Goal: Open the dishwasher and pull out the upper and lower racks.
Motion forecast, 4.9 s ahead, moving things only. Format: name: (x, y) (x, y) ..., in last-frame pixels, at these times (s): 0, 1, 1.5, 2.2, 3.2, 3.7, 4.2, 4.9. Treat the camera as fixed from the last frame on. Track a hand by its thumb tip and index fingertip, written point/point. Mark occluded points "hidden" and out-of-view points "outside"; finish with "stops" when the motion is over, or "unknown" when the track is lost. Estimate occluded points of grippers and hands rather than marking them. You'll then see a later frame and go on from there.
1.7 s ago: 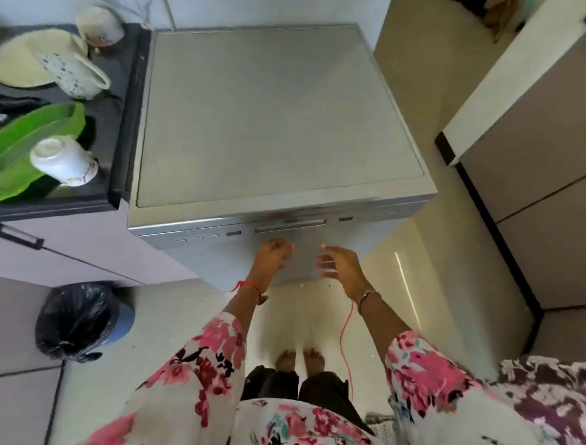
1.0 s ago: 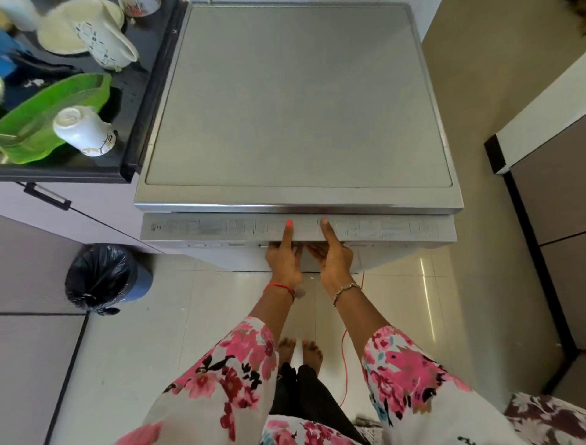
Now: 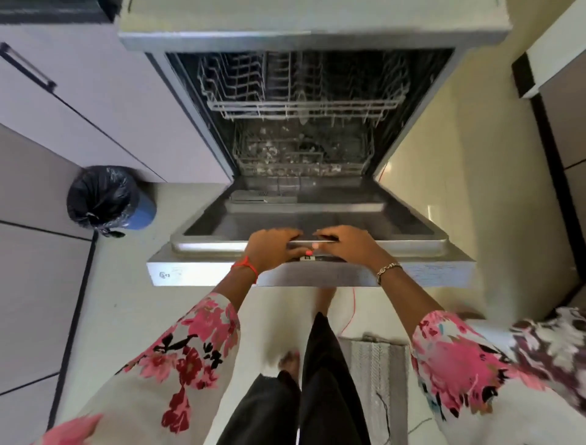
silver dishwasher door: (309, 225) (307, 256) (305, 251) (304, 259) stops
wire dishwasher rack with plate tines: (304, 151) (304, 151) (304, 151) (304, 151) (301, 145) (299, 178) (301, 227) (303, 240)
left hand: (312, 248)/(301, 236) (296, 343)/(299, 323) (298, 333)/(298, 316) (291, 199)/(293, 198) (285, 169)/(290, 169) (281, 242)/(288, 237) (278, 299)/(286, 289) (282, 294)/(285, 286)
right hand: (314, 244)/(315, 232) (314, 345)/(309, 321) (311, 337)/(309, 318) (317, 190)/(322, 198) (319, 168)/(317, 169) (321, 235)/(318, 238) (319, 290)/(324, 301) (332, 289)/(326, 282)

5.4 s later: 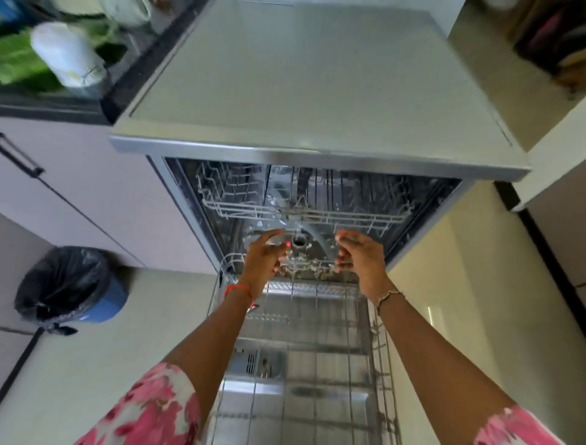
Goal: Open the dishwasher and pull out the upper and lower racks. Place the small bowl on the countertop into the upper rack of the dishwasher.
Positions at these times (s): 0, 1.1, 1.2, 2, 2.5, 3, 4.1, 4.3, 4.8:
wire dishwasher rack with spray arm: (304, 197) (302, 238) (302, 248) (300, 291) (299, 301) (317, 289) stops
left hand: (288, 245)/(287, 231) (263, 337)/(274, 324) (261, 370)/(272, 355) outside outside outside outside outside outside
right hand: (337, 238)/(335, 234) (327, 335)/(323, 336) (330, 367)/(325, 365) outside outside outside outside outside/(6, 29) (51, 73)/(75, 47)

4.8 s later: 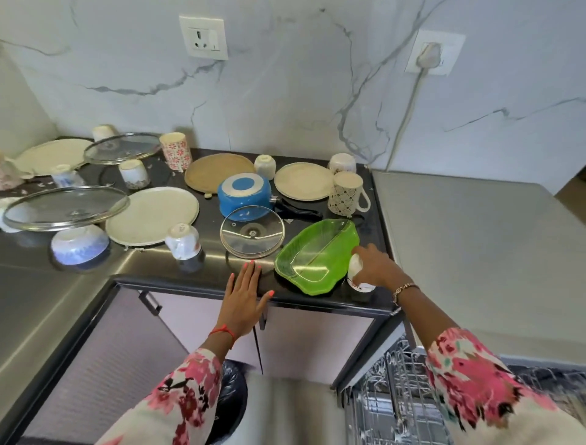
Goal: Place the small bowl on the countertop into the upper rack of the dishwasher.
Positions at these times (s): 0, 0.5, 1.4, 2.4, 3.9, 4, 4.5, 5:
small white bowl-like cup with patterned rim: (361, 273) (361, 273) outside outside outside outside outside outside
left hand: (273, 290)/(257, 264) (274, 291)/(257, 268) outside outside outside outside outside outside
right hand: (354, 283)/(353, 254) (352, 283)/(353, 255) outside outside outside outside outside outside

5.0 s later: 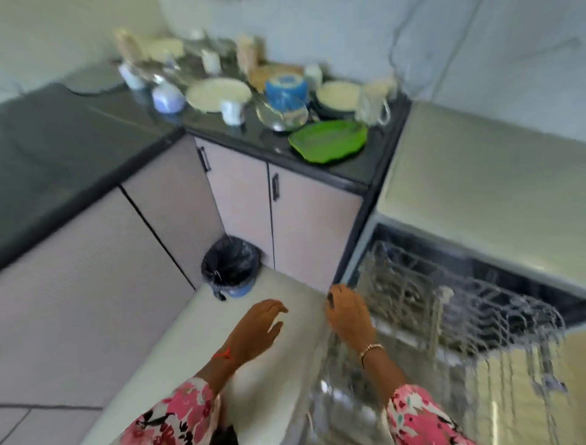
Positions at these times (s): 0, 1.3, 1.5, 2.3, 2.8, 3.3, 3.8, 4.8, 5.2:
small white cup with handle: (233, 111) (233, 111) (227, 114) (220, 169) (245, 354) outside outside (404, 387) (402, 387)
left hand: (282, 322)/(286, 315) (181, 134)/(180, 120) (179, 131)/(181, 119) (181, 208)/(182, 206) (193, 366)/(199, 346) outside/(312, 429) (362, 431)/(360, 409) (342, 351)/(347, 317) (343, 351)/(348, 318)
right hand: (331, 309)/(331, 307) (217, 105)/(237, 105) (222, 115)/(236, 108) (216, 179)/(228, 161) (236, 364)/(254, 338) outside/(370, 444) outside/(448, 420) (396, 401)/(403, 369) (393, 396)/(402, 368)

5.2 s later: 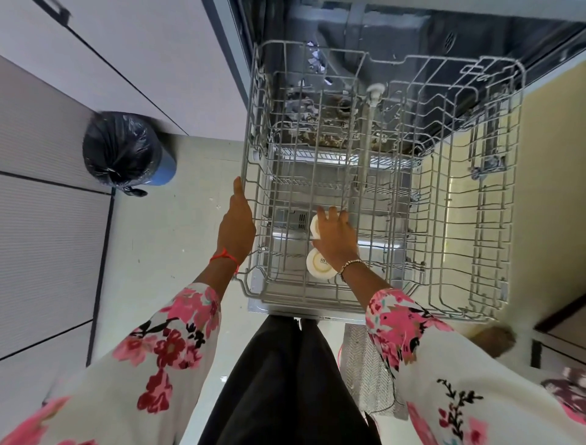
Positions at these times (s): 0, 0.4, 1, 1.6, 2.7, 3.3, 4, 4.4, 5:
left hand: (239, 219)/(233, 179) (239, 219)/(233, 178) (240, 218)/(232, 177) (187, 272)/(184, 246) outside outside outside outside outside
right hand: (314, 238)/(322, 205) (313, 238)/(323, 206) (315, 239)/(327, 204) (278, 242)/(288, 213) outside outside outside outside outside

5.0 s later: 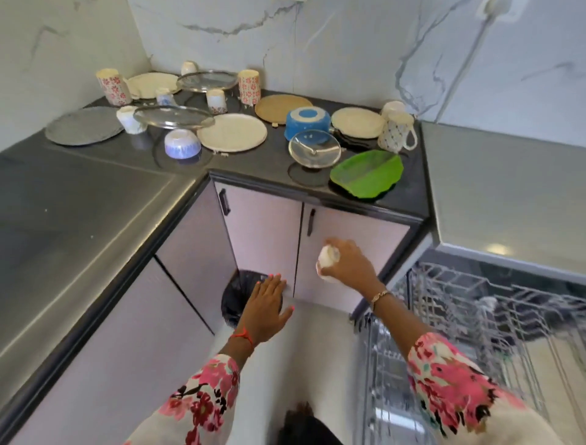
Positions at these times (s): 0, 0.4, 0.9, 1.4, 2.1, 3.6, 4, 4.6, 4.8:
small white faceted cup: (329, 261) (400, 404) outside (540, 407) (480, 366) (493, 374) hidden hidden hidden
left hand: (294, 305)/(284, 278) (359, 433)/(342, 386) outside (458, 395)/(452, 365) (422, 353)/(415, 334) (435, 364)/(418, 344) (365, 335)/(360, 319) (273, 231)/(275, 223) (281, 176)/(279, 175)
right hand: (319, 270)/(325, 241) (391, 427)/(407, 382) outside (532, 425)/(543, 392) (475, 379)/(480, 352) (487, 369)/(489, 350) (434, 329)/(432, 321) (354, 210)/(356, 210) (359, 159)/(361, 162)

